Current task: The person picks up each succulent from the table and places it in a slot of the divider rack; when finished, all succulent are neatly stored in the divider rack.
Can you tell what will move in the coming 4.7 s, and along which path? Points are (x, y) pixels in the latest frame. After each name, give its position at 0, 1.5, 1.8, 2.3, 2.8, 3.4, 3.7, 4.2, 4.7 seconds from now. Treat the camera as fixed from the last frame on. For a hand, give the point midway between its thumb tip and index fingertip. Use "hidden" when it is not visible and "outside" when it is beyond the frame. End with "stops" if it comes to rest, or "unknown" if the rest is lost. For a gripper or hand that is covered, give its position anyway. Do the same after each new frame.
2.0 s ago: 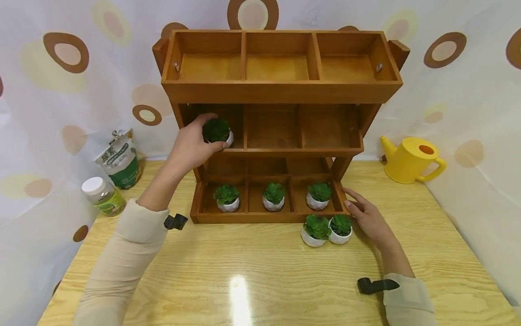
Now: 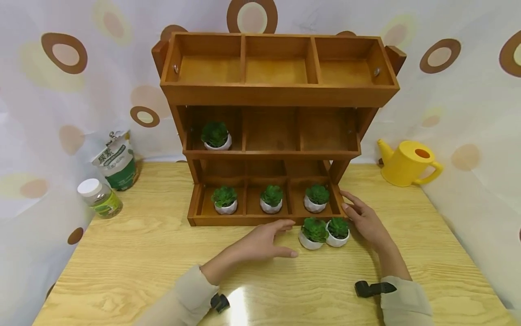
leafy green succulent in white pot: (313, 234) (315, 235) (316, 238) (317, 239) (314, 238) (302, 222) (297, 216) (292, 200) (289, 183)
left hand: (302, 233) (314, 229) (316, 233) (322, 236) (319, 235) (308, 219) (302, 212) (297, 196) (294, 182)

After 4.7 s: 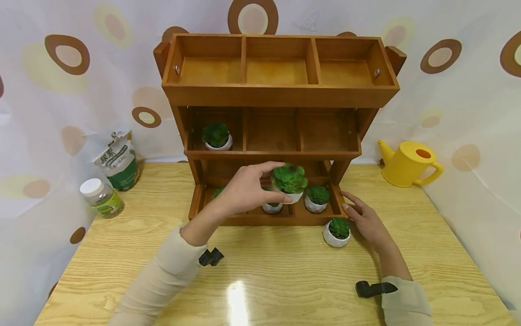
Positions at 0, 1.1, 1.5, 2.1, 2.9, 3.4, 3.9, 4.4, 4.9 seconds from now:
leafy green succulent in white pot: (290, 183) (277, 138) (276, 127) (282, 131) (283, 137) stops
left hand: (294, 182) (283, 137) (283, 126) (289, 130) (290, 134) (313, 191) (326, 231) (331, 229) (338, 231)

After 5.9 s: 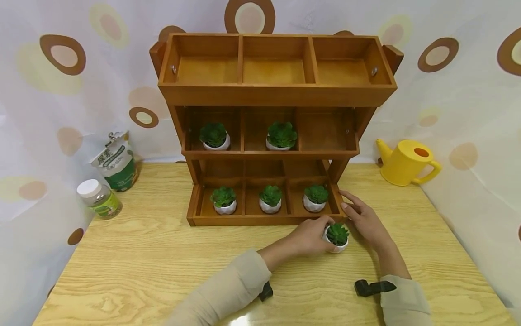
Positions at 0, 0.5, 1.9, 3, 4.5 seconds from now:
small green succulent in white pot: (336, 236) (328, 235) (305, 200) (326, 156) (337, 132)
left hand: (340, 232) (332, 230) (309, 197) (329, 154) (340, 132)

